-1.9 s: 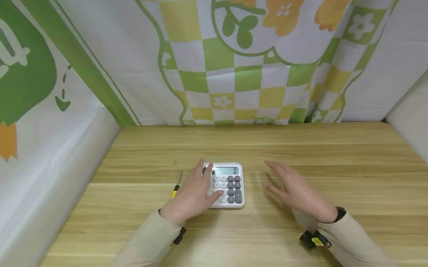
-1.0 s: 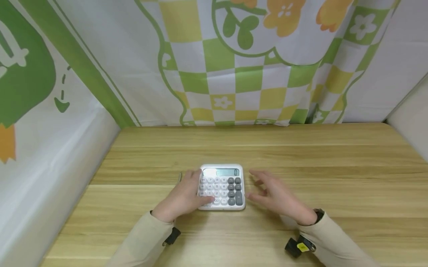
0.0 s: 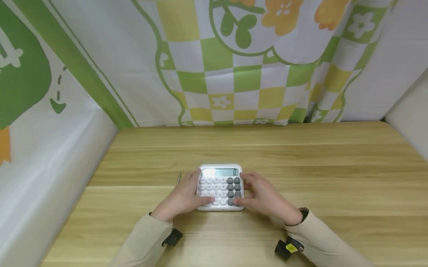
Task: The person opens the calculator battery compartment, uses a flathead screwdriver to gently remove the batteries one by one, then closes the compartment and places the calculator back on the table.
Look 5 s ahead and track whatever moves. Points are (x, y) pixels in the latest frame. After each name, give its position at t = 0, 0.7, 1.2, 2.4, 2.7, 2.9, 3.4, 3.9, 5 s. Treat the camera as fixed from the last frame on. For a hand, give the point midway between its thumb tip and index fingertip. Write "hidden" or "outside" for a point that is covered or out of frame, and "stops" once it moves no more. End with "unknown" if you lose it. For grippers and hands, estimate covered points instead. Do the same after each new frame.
white calculator: (221, 188) (220, 188) (221, 186) (224, 182) (224, 181) (223, 181) (225, 178) (225, 176) (227, 176)
left hand: (203, 181) (201, 179) (197, 172) (205, 171) (209, 176) (210, 176) (216, 178) (218, 169) (217, 168)
right hand: (230, 186) (227, 186) (225, 185) (224, 179) (224, 179) (223, 179) (223, 175) (222, 174) (230, 166)

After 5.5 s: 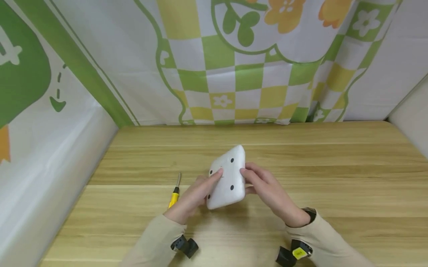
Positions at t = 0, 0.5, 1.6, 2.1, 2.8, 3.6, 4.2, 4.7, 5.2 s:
white calculator: (227, 178) (224, 179) (223, 182) (222, 185) stops
left hand: (217, 175) (211, 176) (199, 178) (201, 184) (200, 186) (202, 188) (203, 189) (201, 179) (210, 182)
right hand: (233, 166) (234, 169) (235, 181) (234, 186) (232, 187) (233, 187) (233, 185) (231, 180) (226, 177)

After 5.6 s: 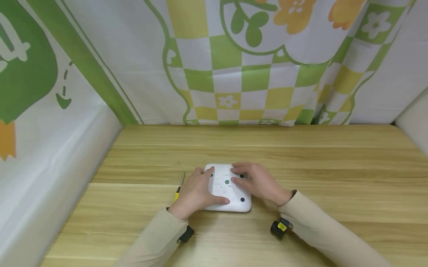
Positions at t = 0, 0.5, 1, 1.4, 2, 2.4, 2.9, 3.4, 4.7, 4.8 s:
white battery cover: (226, 171) (226, 171) (223, 171) (224, 170) (224, 166) (224, 166) (223, 166) (224, 166) (242, 164) (244, 164)
right hand: (226, 174) (222, 171) (221, 174) (224, 175) (219, 166) (220, 165) (219, 166) (220, 168) (239, 164) (240, 164)

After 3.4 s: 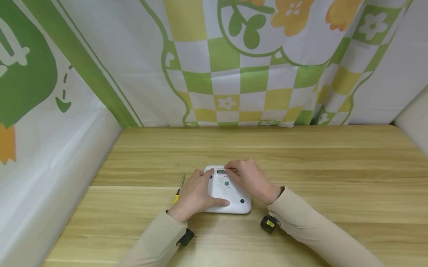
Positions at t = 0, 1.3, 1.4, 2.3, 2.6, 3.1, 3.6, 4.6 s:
white battery cover: (223, 168) (241, 165) (243, 165) (263, 168) (263, 168) (263, 170) (263, 171) (268, 170)
right hand: (220, 169) (238, 165) (240, 165) (258, 167) (259, 169) (261, 174) (262, 175) (255, 174)

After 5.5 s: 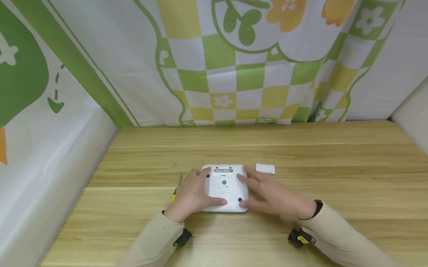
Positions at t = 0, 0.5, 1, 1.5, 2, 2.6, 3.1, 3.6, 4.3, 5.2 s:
yellow-handled screwdriver: (174, 197) (174, 197) (174, 197) (174, 197) (174, 197) (174, 197) (174, 197) (180, 199) (182, 191) (192, 178)
left hand: (212, 184) (212, 184) (212, 184) (212, 184) (204, 185) (184, 185) (175, 188) (173, 189) (177, 185) (184, 174)

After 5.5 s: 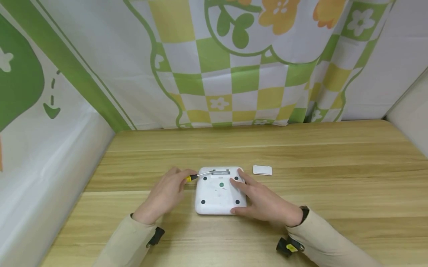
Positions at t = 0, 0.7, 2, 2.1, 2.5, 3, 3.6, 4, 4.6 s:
yellow-handled screwdriver: (188, 179) (189, 171) (194, 167) (191, 168) (188, 171) (186, 173) (187, 174) (185, 176) (180, 183)
left hand: (186, 176) (182, 172) (187, 168) (186, 169) (187, 171) (186, 172) (185, 171) (183, 175) (178, 180)

